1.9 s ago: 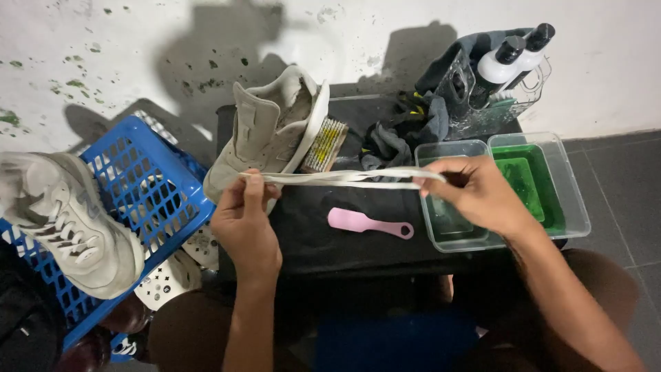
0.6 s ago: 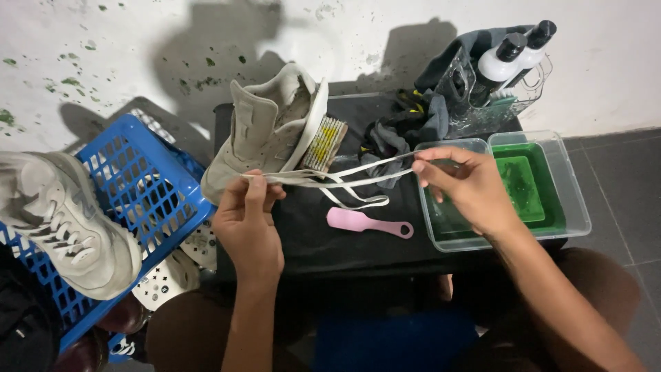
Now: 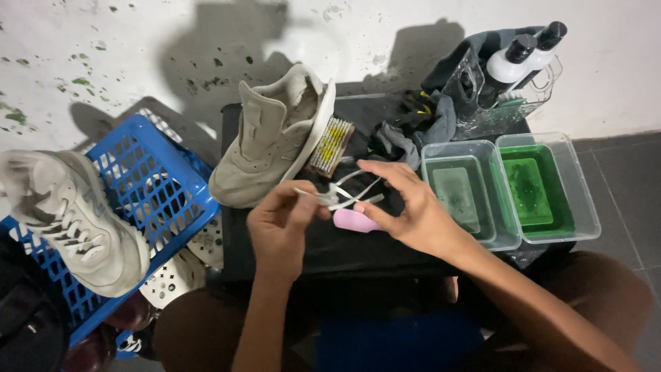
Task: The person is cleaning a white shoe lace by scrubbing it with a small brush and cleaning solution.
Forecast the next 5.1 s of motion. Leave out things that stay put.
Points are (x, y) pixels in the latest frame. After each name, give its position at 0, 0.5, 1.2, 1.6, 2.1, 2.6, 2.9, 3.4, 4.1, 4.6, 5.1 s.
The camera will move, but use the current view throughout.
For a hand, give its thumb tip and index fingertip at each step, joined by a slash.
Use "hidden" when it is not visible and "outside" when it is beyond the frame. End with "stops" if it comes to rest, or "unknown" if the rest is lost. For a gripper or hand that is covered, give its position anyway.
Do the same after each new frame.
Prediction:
white shoelace: (344, 194) (355, 212) (317, 192) (316, 195) (306, 188) (307, 166) (331, 165) (354, 160) (357, 196) (361, 202) (362, 199)
left hand: (311, 196)/(314, 189) (350, 221)/(351, 215) (253, 192)/(259, 187) (271, 193)/(277, 183) (240, 180)/(249, 175) (212, 182)/(213, 172) (225, 177)/(232, 172) (250, 176)/(255, 171) (315, 189)/(310, 182) (362, 204)/(360, 199) (364, 204)/(359, 192)
right hand: (361, 205)/(357, 164) (353, 214)/(344, 207) (381, 184)/(372, 177) (365, 207)/(351, 199) (373, 209)/(364, 200) (399, 168)/(397, 168) (433, 167)/(422, 168) (462, 145)/(456, 152) (399, 182)/(403, 193) (369, 201)/(365, 200) (366, 202)/(360, 196)

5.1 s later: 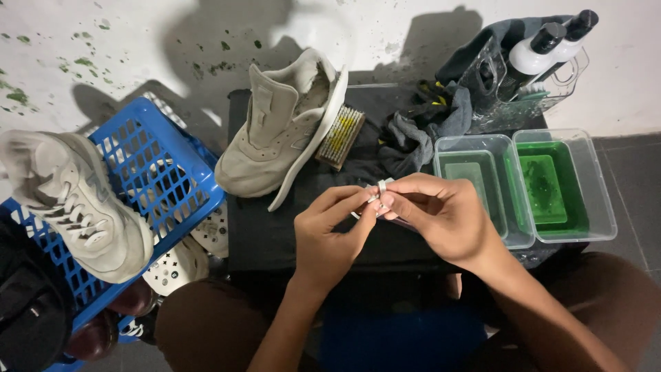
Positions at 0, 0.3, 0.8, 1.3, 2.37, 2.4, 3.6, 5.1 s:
white shoelace: (377, 197) (380, 196) (379, 207) (379, 217) (366, 208) (367, 208) (350, 186) (358, 197)
small pink brush: (394, 219) (394, 219) hidden hidden hidden hidden (380, 199) (351, 214)
left hand: (379, 202)/(375, 190) (379, 207)/(379, 189) (383, 214)/(372, 188) (382, 221)/(371, 199) (360, 200)/(353, 195) (361, 202)/(353, 196) (341, 218)/(339, 214) (328, 231)/(325, 236)
right hand: (381, 200)/(375, 193) (382, 197)/(380, 192) (387, 204)/(380, 193) (381, 204)/(385, 186) (372, 214)/(361, 195) (374, 215)/(363, 195) (391, 223)/(380, 184) (357, 248)/(340, 221)

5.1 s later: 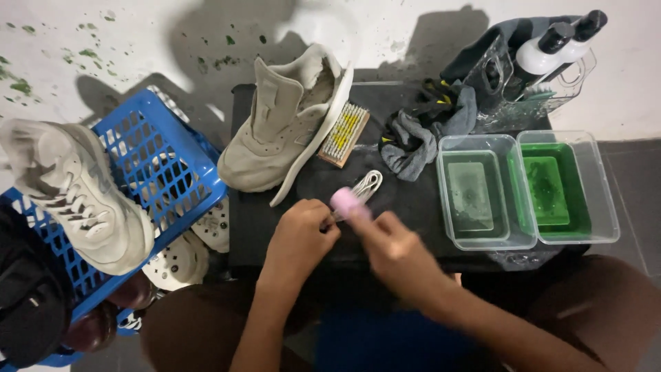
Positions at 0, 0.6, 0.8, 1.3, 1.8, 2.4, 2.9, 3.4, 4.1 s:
white shoelace: (360, 192) (352, 202) (357, 196) (347, 206) (353, 196) (344, 203) (350, 195) stops
small pink brush: (353, 209) (370, 201) (355, 209) (372, 195) (348, 208) (367, 188) (344, 211) (345, 213) (343, 207)
right hand: (359, 243)/(342, 216) (374, 223)/(364, 211) (364, 227)/(358, 215) (376, 215)/(368, 203) (351, 238)/(343, 230) (369, 209)/(361, 198) (355, 233)/(345, 221) (360, 229)/(352, 223) (353, 235)/(341, 227)

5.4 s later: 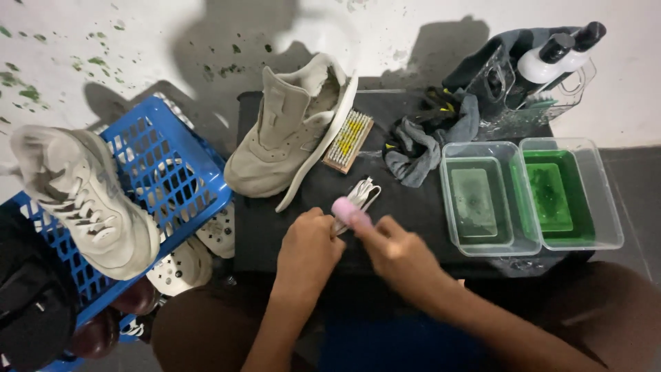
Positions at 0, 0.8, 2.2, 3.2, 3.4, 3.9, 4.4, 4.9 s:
small pink brush: (352, 215) (366, 213) (358, 208) (357, 213) (375, 190) (357, 212) (372, 192) (360, 203)
right hand: (370, 229)/(358, 221) (381, 225)/(372, 214) (380, 227)/(365, 215) (368, 231)/(356, 217) (372, 225)/(366, 213) (373, 227)/(365, 222) (367, 221)/(363, 208) (372, 219)/(366, 212)

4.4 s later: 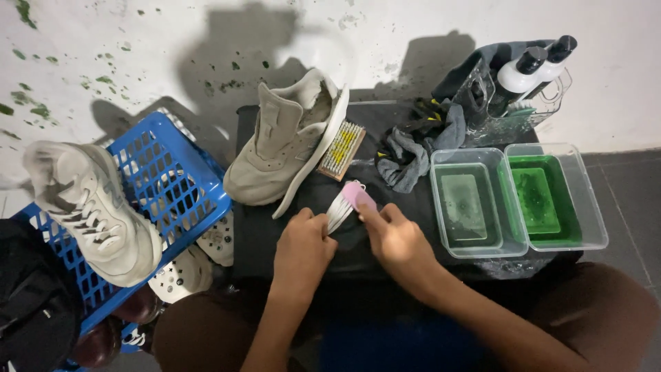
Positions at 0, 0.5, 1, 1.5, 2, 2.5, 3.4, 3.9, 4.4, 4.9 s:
small pink brush: (362, 199) (351, 210) (363, 193) (346, 216) (355, 204) (359, 197) (349, 213) (365, 195) (348, 210) (361, 199)
right hand: (358, 227)/(354, 215) (363, 225)/(358, 219) (363, 226)/(357, 222) (361, 234)/(351, 230) (364, 218)/(358, 204) (356, 229)/(352, 221) (360, 229)/(355, 221) (375, 211)/(367, 203) (357, 236)/(347, 230) (368, 214)/(366, 212)

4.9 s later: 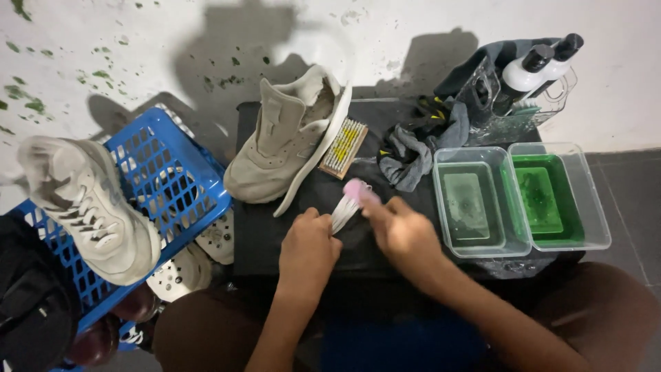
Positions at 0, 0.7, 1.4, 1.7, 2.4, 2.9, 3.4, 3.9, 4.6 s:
white shoelace: (345, 211) (347, 207) (346, 208) (348, 207) (352, 197) (389, 199) (384, 204) (372, 197) (367, 200)
small pink brush: (364, 196) (366, 189) (370, 195) (364, 204) (401, 180) (420, 179) (416, 188) (367, 211) (362, 212)
left hand: (329, 239)/(327, 239) (330, 239)/(328, 240) (328, 238)/(326, 241) (328, 240)/(324, 241) (343, 234)/(336, 235) (365, 205)/(389, 180) (360, 207)/(366, 205) (351, 229)/(352, 216) (347, 230)/(345, 232)
right hand: (370, 211)/(369, 209) (375, 205)/(370, 197) (377, 212)/(370, 203) (371, 218)/(366, 203) (405, 195)/(400, 180) (417, 186)/(414, 172) (409, 194)/(410, 184) (379, 234)/(367, 207) (373, 229)/(363, 223)

